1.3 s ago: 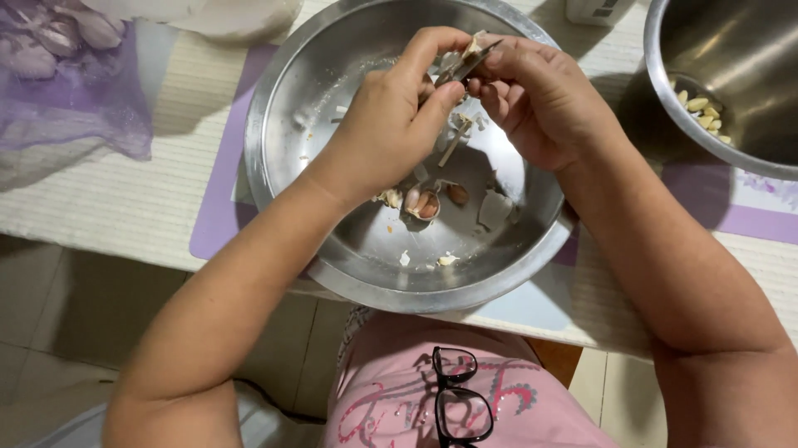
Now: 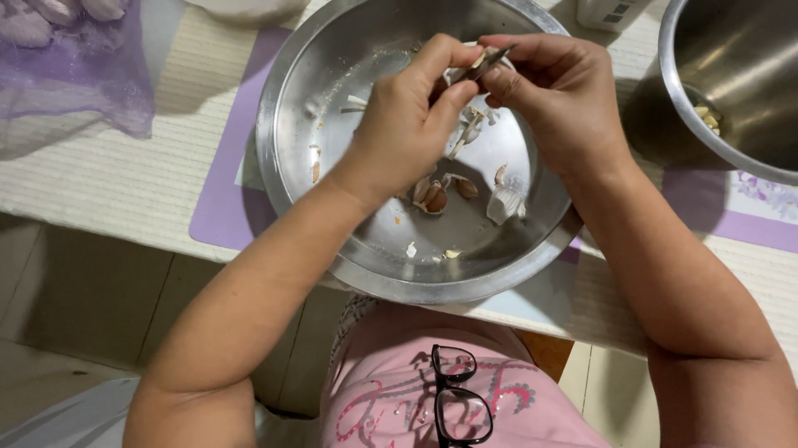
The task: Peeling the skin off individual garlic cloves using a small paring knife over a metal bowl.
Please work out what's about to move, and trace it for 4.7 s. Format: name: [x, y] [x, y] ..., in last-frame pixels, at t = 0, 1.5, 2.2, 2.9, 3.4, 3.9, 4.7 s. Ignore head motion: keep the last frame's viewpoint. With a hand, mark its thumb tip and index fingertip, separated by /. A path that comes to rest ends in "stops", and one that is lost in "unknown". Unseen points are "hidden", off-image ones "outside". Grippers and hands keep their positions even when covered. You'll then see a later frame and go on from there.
paring knife with green handle: [464, 77] [424, 120] [459, 69] [448, 53] [458, 92] [475, 82] [361, 175]
large garlic clove: [489, 60] [486, 61] [488, 55] [512, 40] [499, 50] [501, 46] [492, 57]
left hand: [471, 86]/[479, 66] [461, 72]/[471, 61] [464, 74]/[470, 49] [453, 69]/[465, 45] [477, 98]/[497, 41] [481, 92]/[501, 45] [420, 28]/[431, 16]
right hand: [483, 72]/[486, 48] [500, 72]/[481, 43] [492, 72]/[491, 61] [530, 36]/[508, 19] [512, 49]/[493, 27] [510, 52]/[493, 29] [503, 78]/[491, 22]

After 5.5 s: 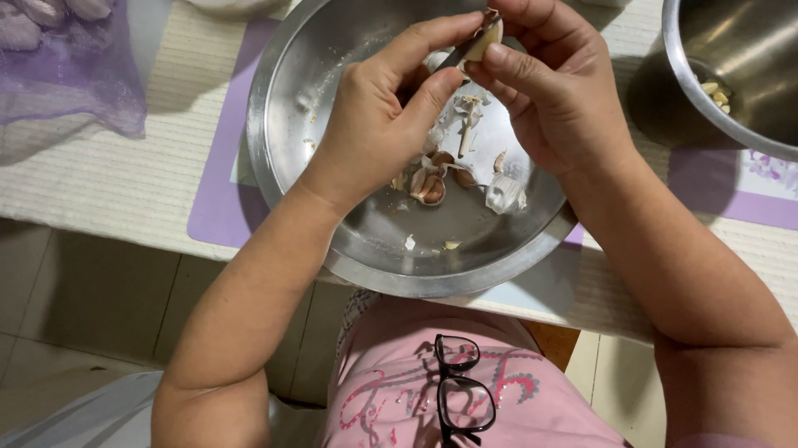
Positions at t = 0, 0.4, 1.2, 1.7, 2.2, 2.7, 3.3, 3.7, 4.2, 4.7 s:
paring knife with green handle: [446, 66] [452, 68] [458, 68] [456, 60] [362, 193] [455, 78] [448, 76] [420, 69] [443, 66] [444, 74]
large garlic clove: [484, 37] [487, 38] [489, 31] [490, 30] [496, 28] [497, 24] [494, 29] [487, 44] [487, 39] [490, 31]
left hand: [460, 72]/[478, 20] [462, 76]/[482, 23] [461, 80]/[475, 21] [459, 72]/[479, 15] [427, 50]/outside [469, 92]/[484, 13] [462, 84]/[479, 13] [444, 64]/[468, 10] [452, 75]/[456, 1] [459, 83]/[480, 22]
right hand: [489, 54]/[498, 9] [484, 62]/[500, 15] [500, 37]/[498, 12] [502, 39]/[504, 14] [508, 28]/[497, 17] [512, 27]/[506, 14] [507, 36]/[508, 20] [498, 52]/[497, 21] [501, 42]/[496, 20] [508, 35]/[508, 5]

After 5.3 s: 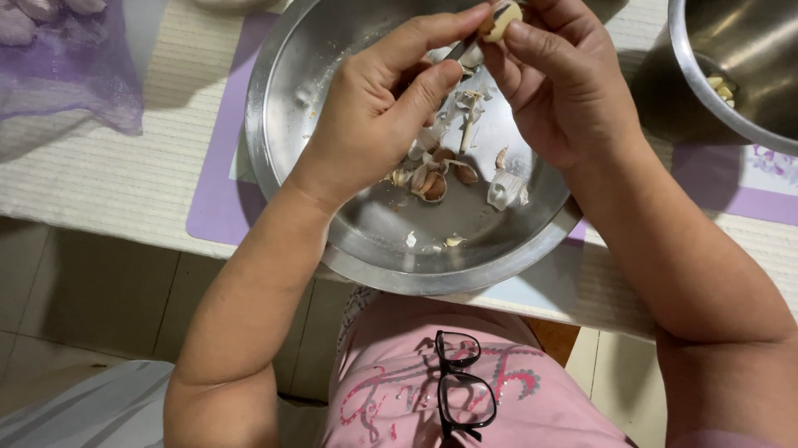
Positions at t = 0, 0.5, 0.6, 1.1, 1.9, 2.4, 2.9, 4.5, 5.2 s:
paring knife with green handle: [449, 59] [406, 36] [447, 56] [436, 69] [414, 44] [446, 70] [445, 69] hidden [442, 55]
large garlic clove: [501, 21] [501, 22] [501, 21] [496, 29] [486, 29] [490, 24] [487, 25] hidden hidden
small garlic clove: [465, 173] [465, 173] [465, 173] [465, 173] [465, 173] [465, 173] [465, 173] [465, 173] [480, 58]
left hand: [458, 63]/[482, 13] [439, 56]/[448, 7] [455, 72]/[462, 9] [456, 67]/[475, 12] [440, 52]/outside [460, 82]/[480, 14] [459, 83]/[481, 14] [417, 42]/[418, 50] [458, 66]/[462, 21]
right hand: [508, 30]/[505, 1] [502, 36]/[514, 2] [500, 39]/[511, 3] [499, 41]/[498, 4] [502, 38]/[497, 11] [496, 42]/[505, 13] [490, 46]/[505, 16] unknown

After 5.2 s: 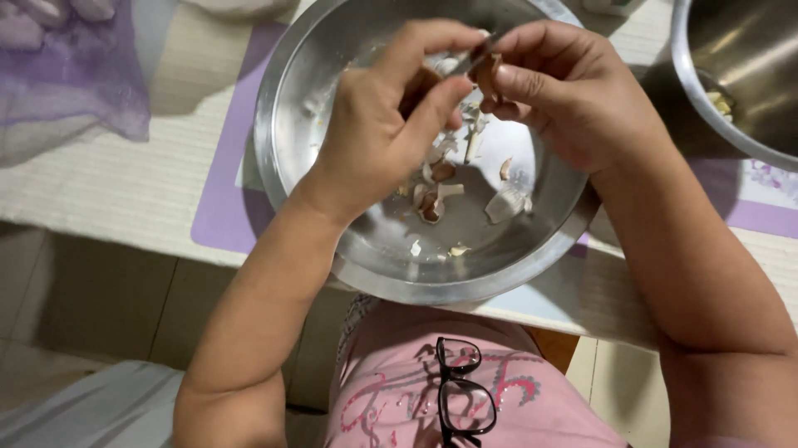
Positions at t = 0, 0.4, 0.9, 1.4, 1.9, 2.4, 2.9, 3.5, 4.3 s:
paring knife with green handle: [454, 72] [465, 90] [472, 87] [476, 80] [379, 198] [425, 44] [459, 80] [464, 80] [464, 74]
small garlic clove: [489, 75] [499, 54] [502, 46] [499, 45] [520, 30] [509, 43] [491, 53] stops
left hand: [468, 83]/[474, 40] [480, 101]/[494, 40] [484, 101]/[504, 46] [491, 92]/[505, 50] [449, 44]/[457, 10] [454, 62]/[440, 21] [477, 91]/[493, 41] [477, 90]/[491, 40] [474, 81]/[489, 48]
right hand: [500, 82]/[490, 51] [489, 83]/[503, 36] [490, 68]/[512, 38] [494, 68]/[524, 54] [508, 51]/[543, 22] [521, 55]/[518, 11] [501, 65]/[501, 24] [503, 59]/[500, 18] [495, 58]/[497, 28]

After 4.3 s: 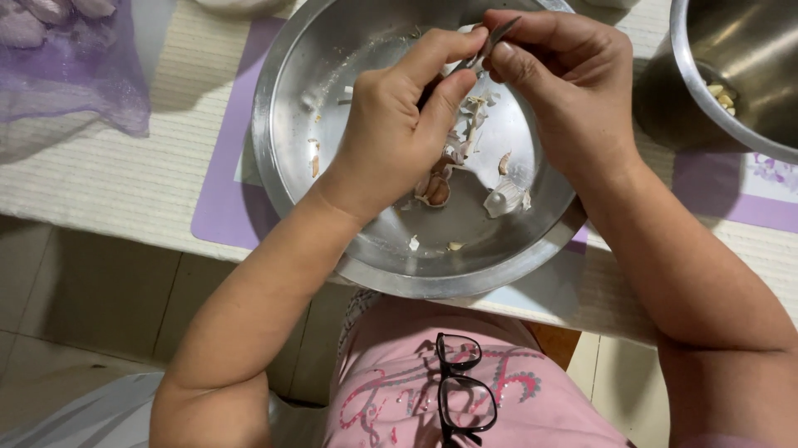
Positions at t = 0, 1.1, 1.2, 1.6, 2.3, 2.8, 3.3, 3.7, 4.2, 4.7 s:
paring knife with green handle: [461, 68] [468, 69] [468, 67] [464, 59] [425, 26] [423, 33] [462, 71] [465, 71] [464, 68] [465, 64]
small garlic clove: [487, 45] [490, 47] [491, 46] [486, 42] [500, 52] [507, 28] [502, 30] [492, 31] [500, 37] [494, 41]
left hand: [471, 76]/[487, 42] [478, 80]/[490, 45] [478, 78]/[490, 44] [468, 64]/[484, 37] [430, 33]/[435, 6] [436, 43]/[434, 11] [475, 84]/[489, 18] [472, 86]/[476, 3] [477, 82]/[494, 22] [472, 78]/[493, 26]
right hand: [493, 53]/[495, 22] [497, 53]/[495, 21] [498, 50]/[496, 22] [501, 45]/[497, 18] [517, 66]/[504, 26] [531, 35]/[510, 3] [518, 45]/[502, 2] [497, 59]/[495, 12] [502, 55]/[510, 20] [505, 56]/[510, 20]

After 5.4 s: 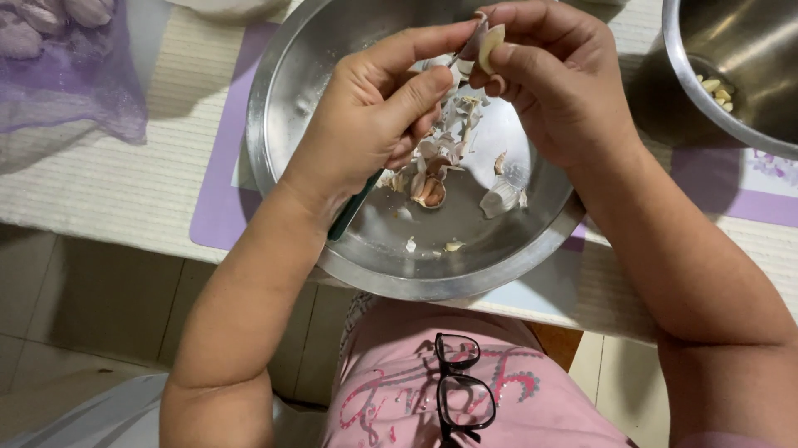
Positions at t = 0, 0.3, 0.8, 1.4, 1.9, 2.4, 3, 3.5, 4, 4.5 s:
paring knife with green handle: [446, 67] [439, 54] [442, 57] [448, 81] [441, 78] [420, 45] [447, 82] [446, 77] [448, 78] [442, 73]
small garlic clove: [491, 47] [497, 37] [505, 21] [498, 30] [487, 38] [490, 40] [481, 40] [478, 52] [477, 47] [474, 58]
left hand: [452, 76]/[473, 28] [438, 62]/[453, 11] [450, 73]/[453, 17] [466, 90]/[481, 25] [465, 84]/[475, 34] [430, 54]/[436, 11] [460, 92]/[474, 24] [460, 86]/[478, 32] [461, 89]/[473, 33] [458, 84]/[472, 39]
right hand: [491, 51]/[485, 18] [501, 41]/[493, 11] [515, 26]/[506, 9] [503, 34]/[497, 14] [491, 47]/[490, 30] [490, 59]/[493, 15] [485, 61]/[491, 23] [479, 63]/[489, 27] [480, 54]/[482, 21] [479, 52]/[488, 16]

